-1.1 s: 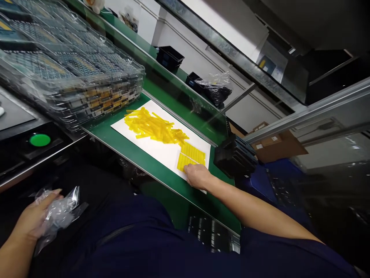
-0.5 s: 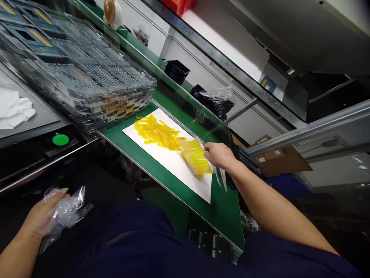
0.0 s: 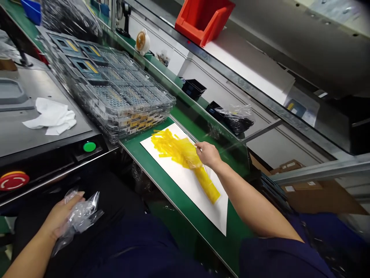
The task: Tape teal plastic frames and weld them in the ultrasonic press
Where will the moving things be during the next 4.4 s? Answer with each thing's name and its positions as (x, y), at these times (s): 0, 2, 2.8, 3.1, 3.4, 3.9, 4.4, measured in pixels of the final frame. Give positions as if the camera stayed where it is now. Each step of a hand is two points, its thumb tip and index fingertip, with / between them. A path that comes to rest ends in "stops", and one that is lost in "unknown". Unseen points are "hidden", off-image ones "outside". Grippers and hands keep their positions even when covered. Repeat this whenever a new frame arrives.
clear sheet with yellow strips: (190, 153) (198, 145) (199, 152) (198, 149) (200, 143) (196, 150) (196, 151)
right hand: (200, 147)/(195, 145) (205, 129)/(202, 129) (193, 139)/(196, 137) (201, 132)/(199, 133) (207, 127)/(205, 130) (198, 132)/(200, 138) (201, 135)/(197, 135)

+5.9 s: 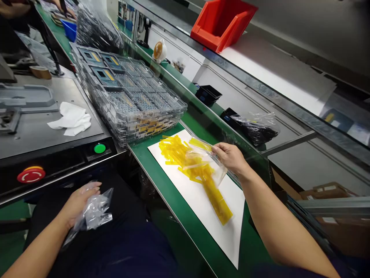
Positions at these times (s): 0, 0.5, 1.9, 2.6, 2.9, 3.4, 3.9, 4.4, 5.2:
crumpled clear plastic film wad: (94, 211) (161, 189) (170, 185) (174, 192) (177, 190) (176, 190) (176, 191) (173, 190) (174, 189)
clear sheet with yellow strips: (205, 161) (196, 166) (195, 174) (196, 183) (198, 184) (198, 186) (199, 188) (196, 190) (196, 190)
left hand: (103, 187)/(102, 183) (178, 162)/(176, 157) (186, 164)/(181, 167) (188, 176)/(196, 168) (192, 169)/(192, 167) (189, 165)/(186, 170) (186, 165)/(185, 171) (184, 166)/(184, 169) (184, 167)/(186, 169)
right hand: (212, 147)/(212, 153) (207, 156)/(204, 157) (199, 161)/(201, 161) (192, 164)/(189, 169) (194, 165)/(193, 174) (190, 167)/(193, 178) (190, 169)/(196, 179) (190, 171)/(194, 180) (189, 170)/(190, 176)

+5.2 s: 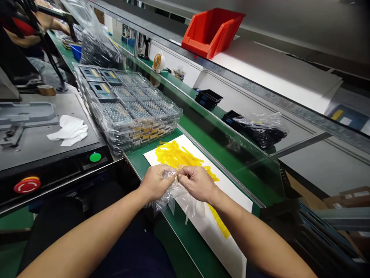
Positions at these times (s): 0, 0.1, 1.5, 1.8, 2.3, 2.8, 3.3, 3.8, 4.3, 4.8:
crumpled clear plastic film wad: (164, 197) (164, 197) (162, 196) (162, 195) (164, 197) (162, 196) (160, 190) (157, 182) stops
clear sheet with yellow strips: (188, 198) (188, 198) (188, 194) (187, 194) (189, 196) (189, 195) (191, 184) (202, 173) (217, 177) (224, 167)
left hand: (174, 174)/(178, 175) (175, 175)/(178, 174) (175, 173)/(178, 170) (177, 172)/(178, 168) (176, 175)/(176, 167) (177, 172)/(176, 168) (171, 168)/(167, 163) (165, 163)/(162, 157) (170, 162)/(165, 157) (174, 162)/(171, 157)
right hand: (180, 176)/(182, 183) (181, 175)/(182, 182) (182, 173)/(179, 178) (182, 173)/(179, 179) (182, 176)/(180, 181) (182, 176)/(182, 182) (188, 170)/(186, 175) unknown

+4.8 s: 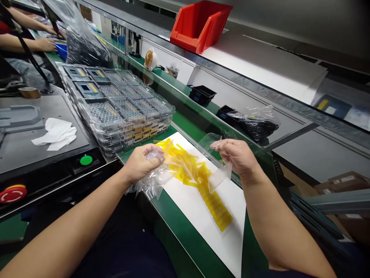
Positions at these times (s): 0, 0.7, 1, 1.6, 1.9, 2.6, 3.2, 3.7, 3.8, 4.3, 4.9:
crumpled clear plastic film wad: (150, 180) (135, 238) (118, 254) (106, 227) (108, 227) (116, 224) (155, 220) (164, 219) (165, 219) (164, 213) (160, 205)
clear sheet with yellow strips: (215, 162) (144, 224) hidden hidden hidden hidden hidden hidden hidden hidden hidden
clear sheet with yellow strips: (217, 207) (217, 207) (217, 207) (213, 213) (214, 216) (210, 189) (187, 194) (185, 198) (184, 198) (182, 195) (180, 181)
left hand: (165, 160)/(162, 155) (147, 208)/(153, 188) (141, 223)/(144, 208) (121, 195)/(112, 199) (121, 195)/(114, 199) (133, 193)/(125, 198) (171, 191)/(173, 179) (182, 195)/(185, 177) (182, 195)/(186, 179) (182, 189)/(181, 182) (172, 179)/(167, 178)
right hand: (219, 148)/(216, 149) (147, 188)/(144, 183) (135, 198)/(133, 188) (199, 197)/(202, 198) (199, 194)/(201, 195) (217, 181)/(219, 183) (188, 180)/(190, 186) (181, 179)/(184, 182) (181, 175)/(185, 181) (178, 175)/(181, 181) (187, 174)/(186, 172)

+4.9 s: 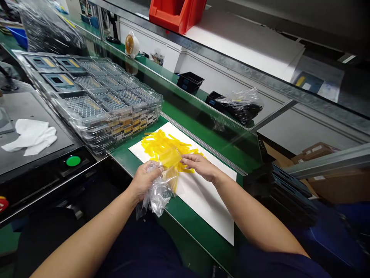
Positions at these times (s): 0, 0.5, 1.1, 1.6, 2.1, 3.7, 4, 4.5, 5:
crumpled clear plastic film wad: (157, 194) (157, 190) (163, 195) (163, 196) (163, 197) hidden (169, 182) (165, 181) (165, 194)
clear sheet with yellow strips: (174, 168) (176, 167) (179, 156) (179, 164) (180, 168) (193, 164) (201, 172) (199, 172) (214, 164)
left hand: (166, 167)/(162, 168) (166, 163)/(162, 162) (176, 172)/(174, 165) (177, 176)/(176, 167) (177, 176)/(175, 167) unknown
right hand: (181, 161)/(179, 159) (181, 158)/(184, 160) (187, 151)/(188, 152) (184, 159)/(187, 152) (185, 166)/(181, 158) (195, 161)/(195, 145) (182, 190)/(189, 187) (202, 174)/(203, 180) (230, 155)/(235, 162)

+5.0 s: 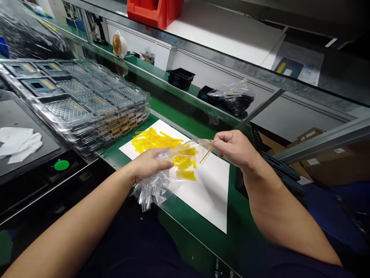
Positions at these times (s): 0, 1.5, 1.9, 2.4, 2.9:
crumpled clear plastic film wad: (151, 188) (60, 239) (96, 211) hidden hidden
left hand: (174, 164)/(175, 155) (55, 217)/(72, 214) (65, 226)/(75, 225) (63, 232)/(69, 230) (64, 235)/(71, 231)
right hand: (213, 145)/(218, 151) (50, 277)/(53, 225) (99, 207)/(101, 200) unknown

